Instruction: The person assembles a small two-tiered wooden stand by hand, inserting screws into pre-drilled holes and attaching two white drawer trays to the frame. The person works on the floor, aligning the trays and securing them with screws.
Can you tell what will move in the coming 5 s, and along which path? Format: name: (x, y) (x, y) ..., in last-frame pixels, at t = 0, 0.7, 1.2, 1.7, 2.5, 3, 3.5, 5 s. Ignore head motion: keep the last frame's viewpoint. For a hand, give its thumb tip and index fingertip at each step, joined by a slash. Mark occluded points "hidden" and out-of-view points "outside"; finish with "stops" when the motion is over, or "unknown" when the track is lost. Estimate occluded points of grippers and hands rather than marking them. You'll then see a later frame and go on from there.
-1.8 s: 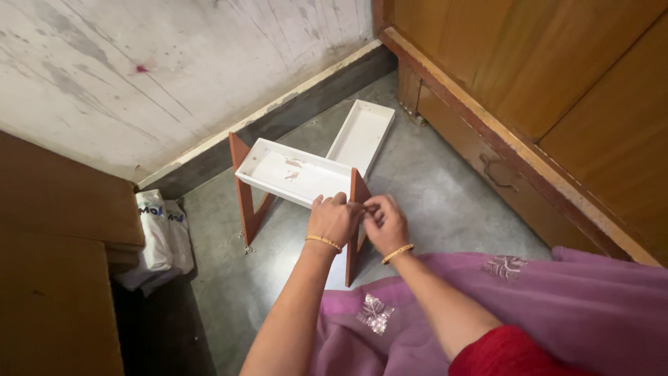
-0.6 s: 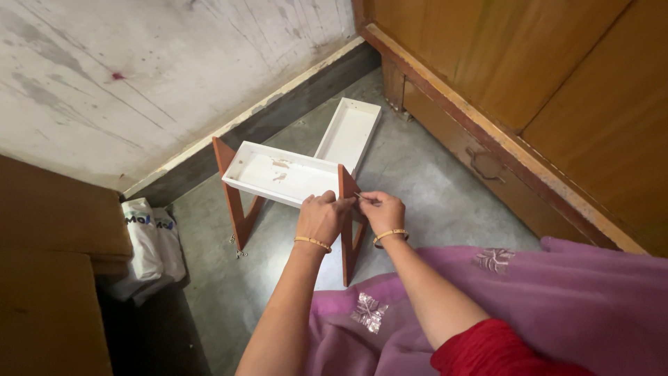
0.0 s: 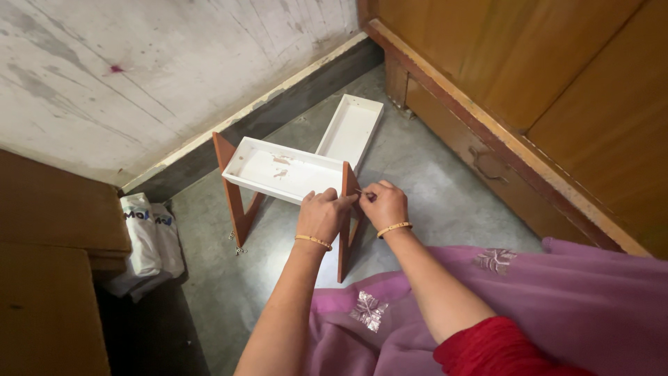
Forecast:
wooden stand with white tray and brown triangular sides: (285, 172) (289, 171) (296, 163) (296, 163) (298, 164) (296, 162) (297, 163) (276, 170)
left hand: (345, 206)/(353, 198) (348, 205)/(338, 177) (354, 192)/(355, 194) (355, 191)/(357, 194) (366, 198)/(360, 189) (365, 195)/(360, 190) (365, 193)/(354, 185) (288, 237)/(288, 220)
right hand: (363, 194)/(365, 191) (375, 186)/(371, 183) (389, 181)/(385, 177) (385, 181)/(382, 178) (377, 183)/(378, 180) (383, 174)/(381, 174) (385, 178)/(381, 171) (309, 277)/(308, 275)

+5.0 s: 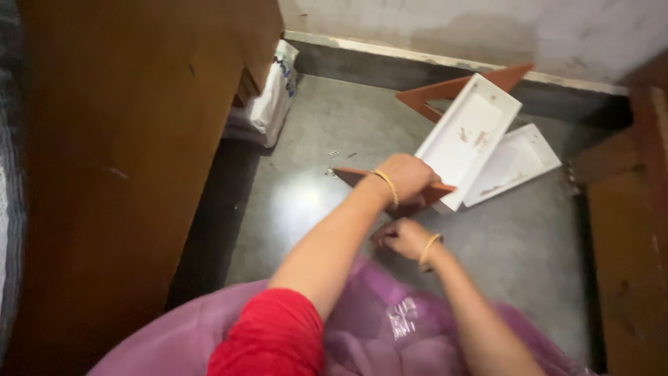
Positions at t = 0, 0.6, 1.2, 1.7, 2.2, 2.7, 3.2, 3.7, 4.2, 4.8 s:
wooden stand with white tray and brown triangular sides: (467, 142) (454, 134) (452, 134) (464, 142) (459, 162) (461, 160) (454, 154) stops
left hand: (416, 203)/(427, 189) (420, 196)/(426, 190) (419, 193)/(424, 190) (417, 209)/(423, 195) (413, 207)/(414, 204) (412, 220)/(412, 205) (404, 214)/(407, 200) stops
right hand: (380, 242)/(375, 238) (327, 180)/(331, 172) (326, 175)/(328, 177) (369, 233)/(368, 236) (469, 187)/(467, 188) (409, 196)/(413, 191) (404, 200)/(411, 193) (407, 202)/(412, 206) (406, 201)/(413, 206) (399, 203)/(406, 204)

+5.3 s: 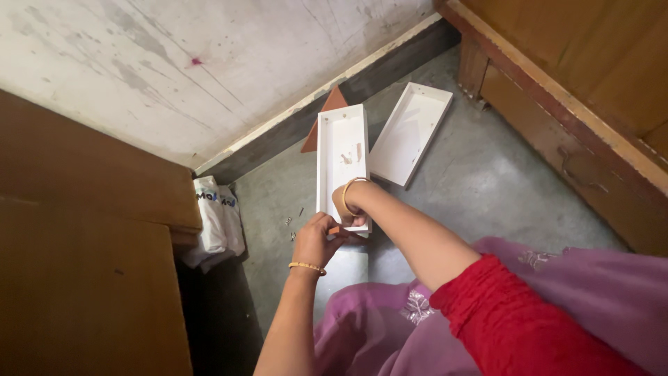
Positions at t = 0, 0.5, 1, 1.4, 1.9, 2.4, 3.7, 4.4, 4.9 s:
right hand: (351, 225)/(355, 224) (344, 218)/(345, 223) (340, 209)/(342, 215) (341, 211)/(340, 216) (345, 216)/(332, 215) (344, 215)/(334, 214) (359, 219)/(360, 222) (353, 222)/(357, 221) (350, 218)/(361, 223)

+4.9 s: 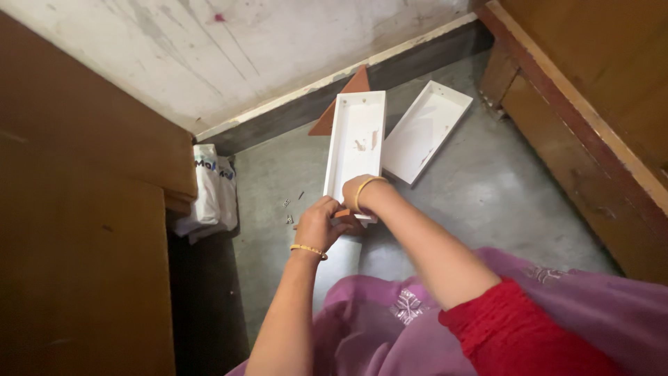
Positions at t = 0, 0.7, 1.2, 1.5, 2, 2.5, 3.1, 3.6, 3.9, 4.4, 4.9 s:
wooden stand with white tray and brown triangular sides: (355, 156) (360, 154) (359, 150) (356, 139) stops
small metal screw: hidden hidden hidden hidden hidden (294, 212) (294, 212) (294, 212) (283, 236) hidden hidden
left hand: (349, 228)/(339, 214) (352, 227)/(346, 209) (342, 217)/(322, 198) (288, 212)/(286, 211) (299, 218)/(293, 217) (297, 217)/(293, 216) (289, 217)/(274, 214) (289, 235)/(278, 236) (287, 241)/(282, 241) (290, 234)/(283, 232) (287, 231)/(285, 230)
right hand: (354, 206)/(363, 213) (364, 206)/(367, 212) (343, 179)/(339, 174) (288, 187)/(285, 183) (282, 162)/(278, 154) (290, 135)/(285, 128) (319, 124)/(316, 119) (318, 119)/(316, 115) (328, 117)/(325, 113) (335, 129)/(332, 125) (339, 144)/(337, 149)

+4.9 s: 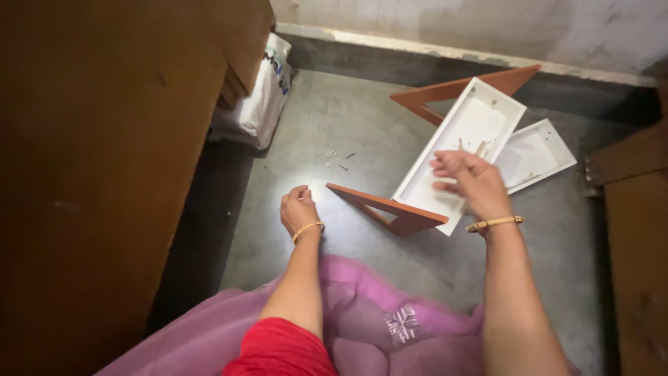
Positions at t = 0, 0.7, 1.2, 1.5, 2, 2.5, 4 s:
wooden stand with white tray and brown triangular sides: (460, 155) (443, 168) (442, 168) (442, 166) (439, 163) (440, 168) (432, 252)
small metal screw: hidden (378, 218) (379, 225) (379, 224) (378, 224) (346, 204) hidden
left hand: (308, 192)/(305, 189) (373, 228)/(370, 221) (374, 230)/(371, 223) (373, 228)/(371, 220) (375, 221)/(371, 215) (358, 207)/(362, 202) (336, 202)/(342, 198)
right hand: (449, 156)/(436, 156) (402, 237)/(401, 215) (402, 238)/(390, 216) (403, 238)/(390, 216) (401, 233)/(391, 210) (382, 228)/(380, 203) (355, 232)/(362, 206)

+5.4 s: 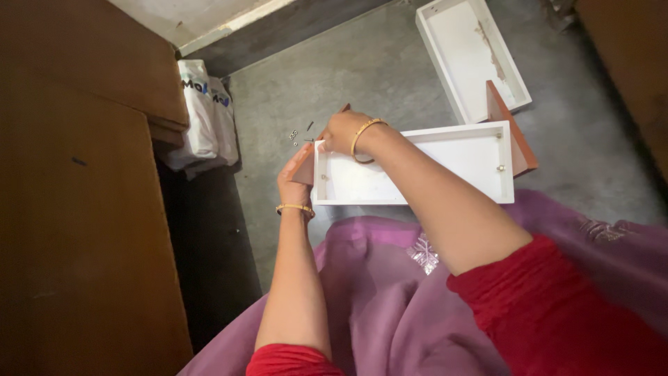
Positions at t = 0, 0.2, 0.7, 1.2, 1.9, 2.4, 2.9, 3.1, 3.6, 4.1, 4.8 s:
wooden stand with white tray and brown triangular sides: (413, 165) (413, 163) (417, 162) (419, 177) (417, 185) (415, 177) (420, 183) (420, 182) (422, 182) (418, 171) (408, 166)
left hand: (306, 155)/(309, 146) (304, 156)/(307, 150) (310, 143)/(314, 157) (310, 139)/(321, 158) (315, 142)/(323, 154) (317, 139)/(325, 147) (325, 137)/(328, 153) (325, 136)/(330, 155) (323, 135)/(327, 158) (309, 158)/(319, 153) (291, 153)/(289, 137)
right hand: (321, 150)/(324, 144) (322, 150)/(322, 144) (326, 149)/(326, 143) (330, 157)/(326, 152) (329, 151)/(345, 148) (332, 148)/(347, 144) (347, 147)/(347, 140) (349, 146)/(347, 139) (348, 146)/(348, 139) (341, 140)/(347, 134) (341, 139)/(342, 120)

